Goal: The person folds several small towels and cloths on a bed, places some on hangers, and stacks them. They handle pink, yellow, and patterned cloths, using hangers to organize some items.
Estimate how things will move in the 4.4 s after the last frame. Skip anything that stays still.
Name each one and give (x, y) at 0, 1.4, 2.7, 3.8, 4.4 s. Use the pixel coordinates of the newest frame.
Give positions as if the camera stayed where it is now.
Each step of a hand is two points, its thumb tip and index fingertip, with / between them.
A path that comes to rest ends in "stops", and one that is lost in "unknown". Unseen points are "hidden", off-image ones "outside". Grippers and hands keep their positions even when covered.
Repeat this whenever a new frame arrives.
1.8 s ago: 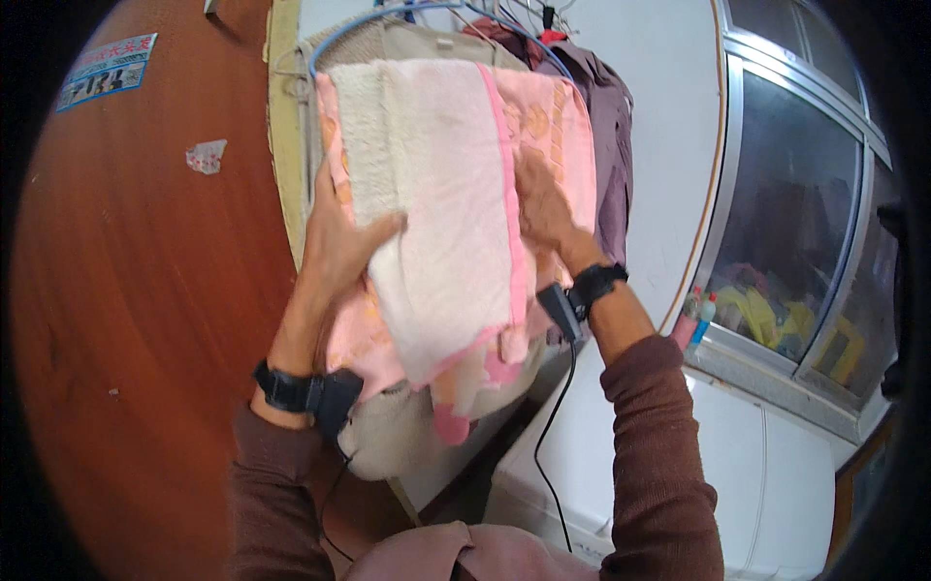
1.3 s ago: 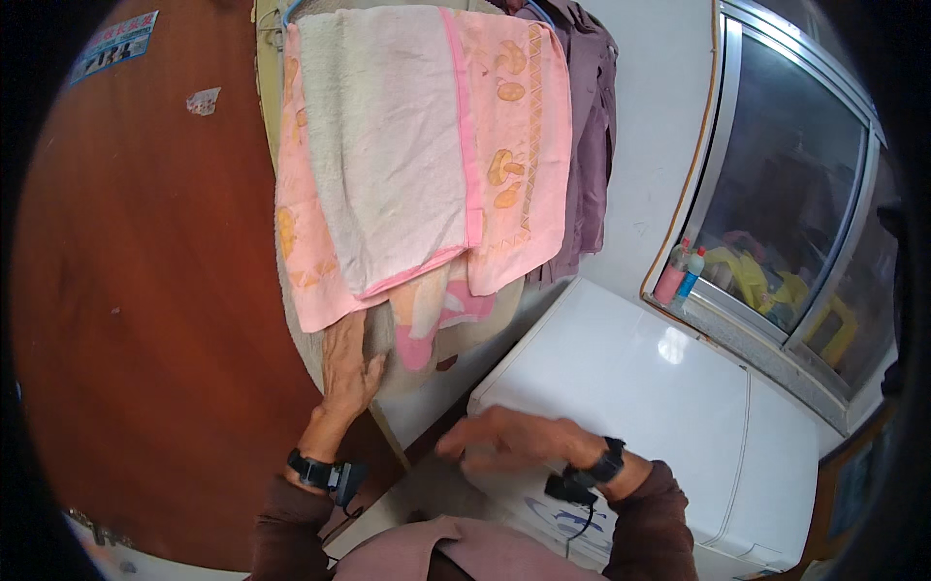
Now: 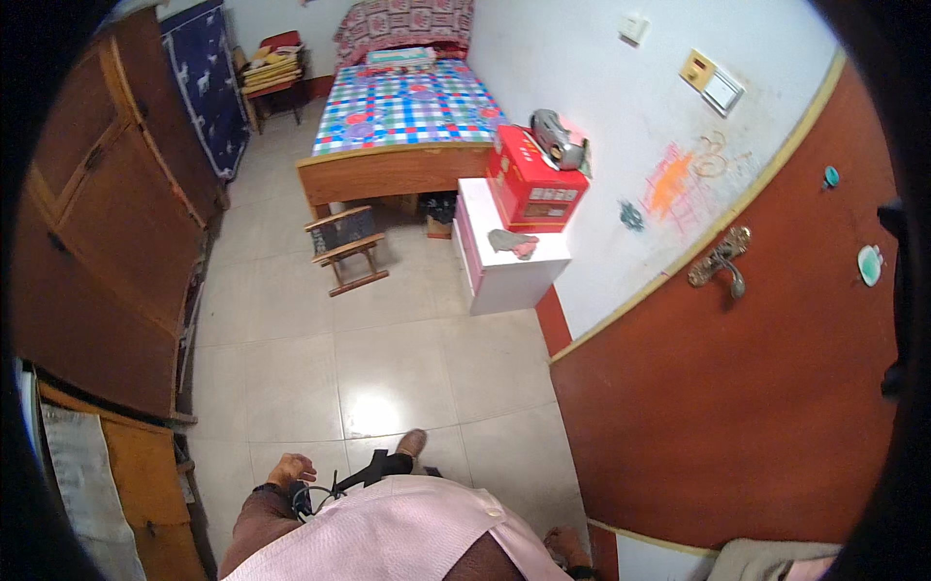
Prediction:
left hand: (308, 464)/(312, 462) (221, 410)/(225, 420) (170, 264)/(171, 267) (216, 154)/(217, 159) (239, 134)/(238, 137)
right hand: (543, 537)/(544, 538) (426, 301)/(426, 303) (303, 191)/(306, 191) (322, 148)/(324, 148) (331, 122)/(333, 124)

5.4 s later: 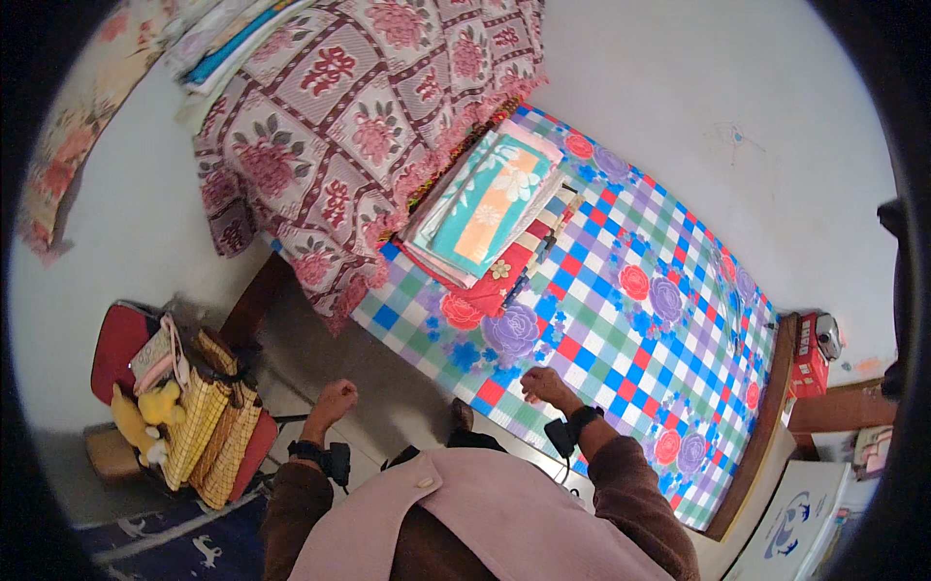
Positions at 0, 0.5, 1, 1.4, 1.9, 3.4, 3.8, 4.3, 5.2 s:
stack of folded teal, orange and pink towels: (487, 200) (487, 200) (491, 202) (490, 199) (497, 182) (638, 408) (632, 380) (620, 389) (620, 389)
red striped LOVE cloth: (509, 266) (509, 266) (509, 266) (509, 266) (509, 266) (509, 266) (509, 266) (490, 218) (495, 289)
cream quilted floral cloth: (428, 232) (428, 232) (439, 207) (438, 203) (442, 198) (594, 343) (596, 323) stops
left hand: (354, 396)/(352, 395) (428, 334)/(388, 307) (440, 342)/(389, 311) unknown
right hand: (522, 379)/(522, 384) (495, 301)/(495, 305) (468, 258)/(486, 266) (471, 254)/(485, 257) (489, 234)/(497, 230) (587, 463)/(595, 466) (599, 415)/(618, 397) (492, 295)/(503, 299) (515, 377)/(518, 363)

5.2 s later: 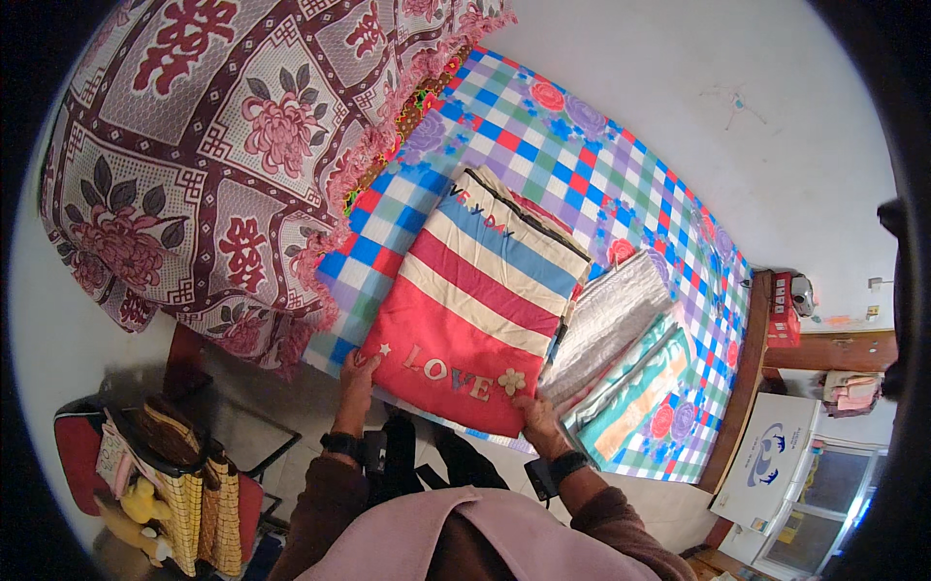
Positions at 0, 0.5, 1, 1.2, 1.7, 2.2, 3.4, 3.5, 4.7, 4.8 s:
red striped LOVE cloth: (477, 302) (414, 288) (405, 277) (422, 275) (458, 318) (472, 324) hidden hidden hidden hidden
left hand: (371, 358)/(362, 351) (353, 360)/(357, 348) (383, 368)/(383, 359) (403, 374)/(398, 365) (353, 397)/(349, 389) (369, 384)/(365, 369) unknown
right hand: (513, 399)/(512, 378) (365, 373)/(363, 342) (387, 343)/(406, 309) (417, 342)/(423, 318) (512, 425)/(513, 418) (490, 423)/(484, 414) (800, 510)/(802, 445) (798, 516)/(803, 451) unknown

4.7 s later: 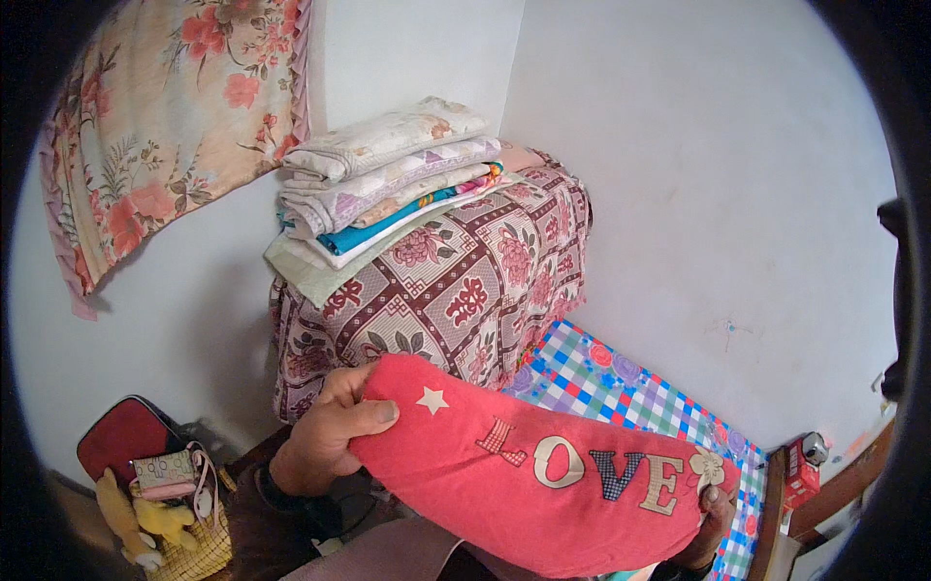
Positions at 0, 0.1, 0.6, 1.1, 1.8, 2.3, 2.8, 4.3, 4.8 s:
red striped LOVE cloth: (541, 468) (560, 449) (560, 71) (370, 132) (397, 150) (398, 146) (438, 158) hidden hidden
left hand: (395, 402)/(424, 376) (424, 382)/(446, 365) outside (283, 111)/(282, 109) (330, 163)/(335, 148) (379, 190)/(392, 147) (389, 324)/(419, 290) (400, 331)/(411, 296) unknown
right hand: (718, 485)/(704, 452) (711, 456)/(694, 435) (674, 74)/(649, 63) (395, 156)/(383, 155) (395, 190)/(408, 144) (440, 242)/(446, 207) (549, 563)/(547, 566) (587, 569)/(616, 574) (593, 573)/(621, 580)

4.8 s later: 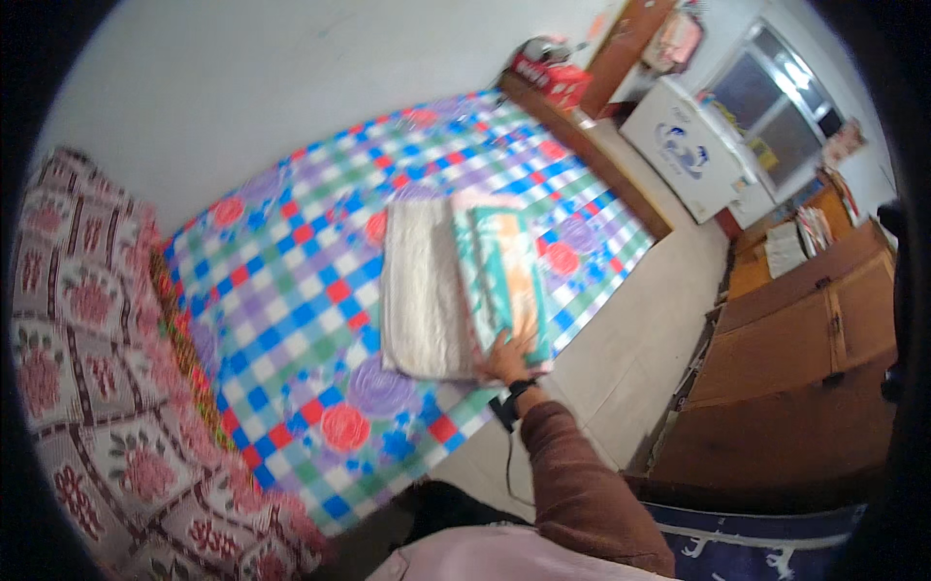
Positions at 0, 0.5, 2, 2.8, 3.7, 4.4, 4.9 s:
stack of folded teal, orange and pink towels: (500, 283) (503, 274) (571, 238) stops
cream quilted floral cloth: (428, 290) (428, 290) (428, 290) (428, 362) (437, 341) (595, 131) (597, 182)
right hand: (482, 356)/(511, 328) (493, 346)/(499, 330) (554, 317)/(564, 300) (468, 445)/(452, 434) (515, 327)/(498, 311) unknown

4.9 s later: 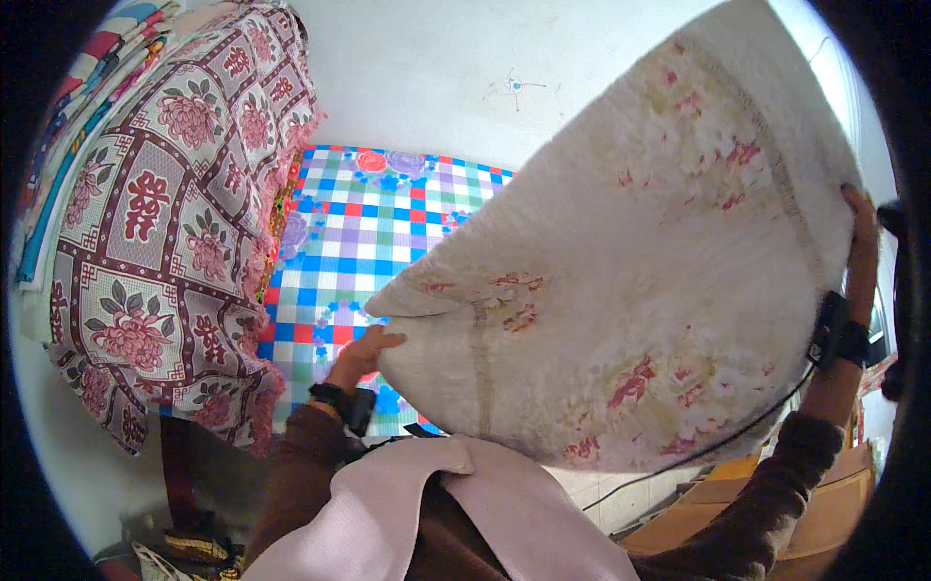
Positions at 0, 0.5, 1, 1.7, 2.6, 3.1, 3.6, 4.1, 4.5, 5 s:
cream quilted floral cloth: (640, 283) (473, 302) (455, 267) (425, 389) (420, 383) (422, 370) (402, 311) (418, 347) (459, 350) (430, 333)
left hand: (399, 336)/(407, 330) (217, 252)/(218, 224) (209, 273)/(210, 247) (284, 401)/(275, 390) (289, 400)/(270, 396) (314, 377)/(313, 354) (220, 386)/(211, 358) (215, 437)/(206, 418) (287, 466)/(284, 443) (243, 413)/(234, 379)
right hand: (839, 214)/(831, 209) (740, 286)/(737, 267) (679, 324)/(681, 317) (517, 408)/(518, 395) (504, 413)/(505, 417) (517, 388)/(510, 384) (592, 274)/(572, 252) (589, 261)/(571, 243) (601, 269)/(585, 252) (590, 271)/(574, 265)

